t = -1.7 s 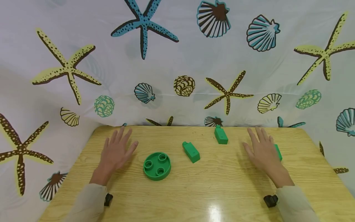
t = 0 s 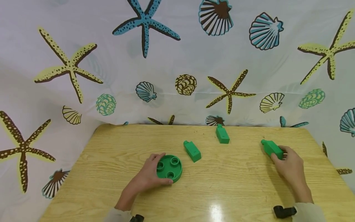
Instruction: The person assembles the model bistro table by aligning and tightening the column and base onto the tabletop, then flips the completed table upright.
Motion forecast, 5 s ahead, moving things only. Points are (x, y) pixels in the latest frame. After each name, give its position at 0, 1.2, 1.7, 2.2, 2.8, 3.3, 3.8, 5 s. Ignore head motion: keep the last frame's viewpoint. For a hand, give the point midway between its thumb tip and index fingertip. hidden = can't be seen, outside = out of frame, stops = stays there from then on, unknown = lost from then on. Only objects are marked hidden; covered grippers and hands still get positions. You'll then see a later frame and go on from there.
round green base with three sockets: (169, 168) (185, 173) stops
green block leg with threaded tip: (272, 149) (208, 150) (198, 160) (197, 161) (196, 161) (195, 162) (194, 163) (189, 163)
left hand: (162, 160) (174, 165) stops
right hand: (256, 146) (202, 144) (191, 151) (189, 153) (187, 154) (187, 154) (187, 154) (182, 157)

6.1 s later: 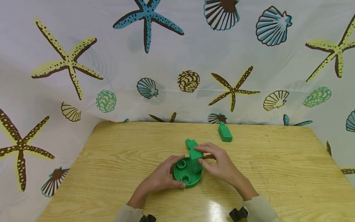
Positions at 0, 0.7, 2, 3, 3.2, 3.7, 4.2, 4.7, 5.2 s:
right hand: (185, 150) (188, 151) (188, 155) (182, 155) (183, 154) (181, 153) (186, 151) (190, 154) (189, 156)

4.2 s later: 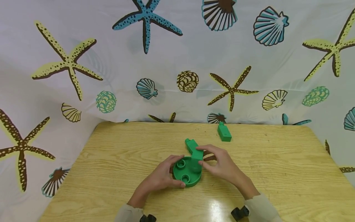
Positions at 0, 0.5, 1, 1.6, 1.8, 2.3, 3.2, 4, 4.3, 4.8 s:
round green base with three sockets: (187, 171) (187, 171) (187, 171) (187, 171) (187, 171) (188, 171) (188, 171) (187, 163) (190, 158) (194, 157)
green block leg with threaded tip: (197, 160) (199, 162) (199, 162) (200, 162) (200, 162) (200, 161) (200, 164) (194, 166) (187, 162) (187, 158)
green block leg with threaded tip: (192, 146) (192, 146) (192, 146) (192, 146) (192, 146) (192, 146) (193, 146) (206, 141) (213, 144) (219, 144)
left hand: (176, 162) (176, 163) (176, 162) (176, 162) (176, 162) (184, 155) (190, 157) (188, 159) (181, 156) (180, 151)
right hand: (186, 151) (190, 153) (188, 155) (188, 155) (188, 154) (193, 143) (185, 144) (197, 137) (204, 137) (208, 136)

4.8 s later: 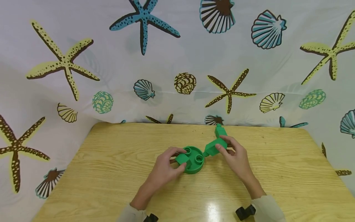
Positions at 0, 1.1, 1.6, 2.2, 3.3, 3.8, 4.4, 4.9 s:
green block leg with threaded tip: (215, 147) (207, 155) (206, 156) (205, 157) (201, 159) (199, 159) (198, 157) (200, 155)
right hand: (204, 138) (196, 146) (194, 149) (194, 149) (193, 153) (187, 151) (188, 150) (188, 147)

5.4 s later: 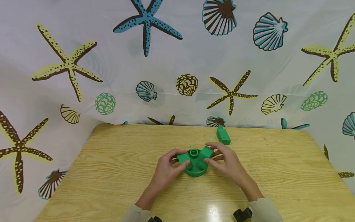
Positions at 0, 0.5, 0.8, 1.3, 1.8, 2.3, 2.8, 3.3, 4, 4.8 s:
green block leg with threaded tip: (186, 160) (186, 160) (185, 160) (185, 160) (186, 160) (186, 160) (187, 160) (188, 151) (196, 144) (197, 143)
green block leg with threaded tip: (205, 156) (207, 158) (207, 160) (207, 160) (207, 160) (206, 160) (211, 157) (207, 162) (193, 161) (191, 158)
green block leg with threaded tip: (224, 136) (224, 136) (224, 136) (224, 136) (224, 136) (224, 136) (224, 136) (224, 136) (230, 141) (226, 149)
left hand: (179, 152) (179, 152) (178, 153) (179, 153) (179, 153) (184, 153) (201, 154) (198, 156) (188, 156) (184, 151)
right hand: (194, 149) (196, 152) (193, 154) (191, 156) (192, 156) (208, 139) (212, 132) (212, 134) (221, 133) (217, 142)

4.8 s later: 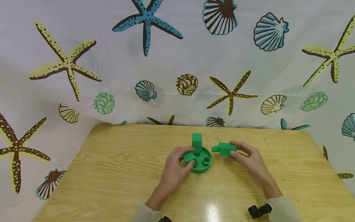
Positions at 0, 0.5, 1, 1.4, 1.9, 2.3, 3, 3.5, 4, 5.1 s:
green block leg with threaded tip: (225, 149) (219, 151) (214, 156) (211, 156) (212, 156) (211, 157) (209, 159) (208, 159) (207, 159) (207, 155)
right hand: (217, 143) (210, 144) (203, 148) (202, 148) (202, 149) (200, 150) (197, 152) (198, 152) (194, 153) (196, 147)

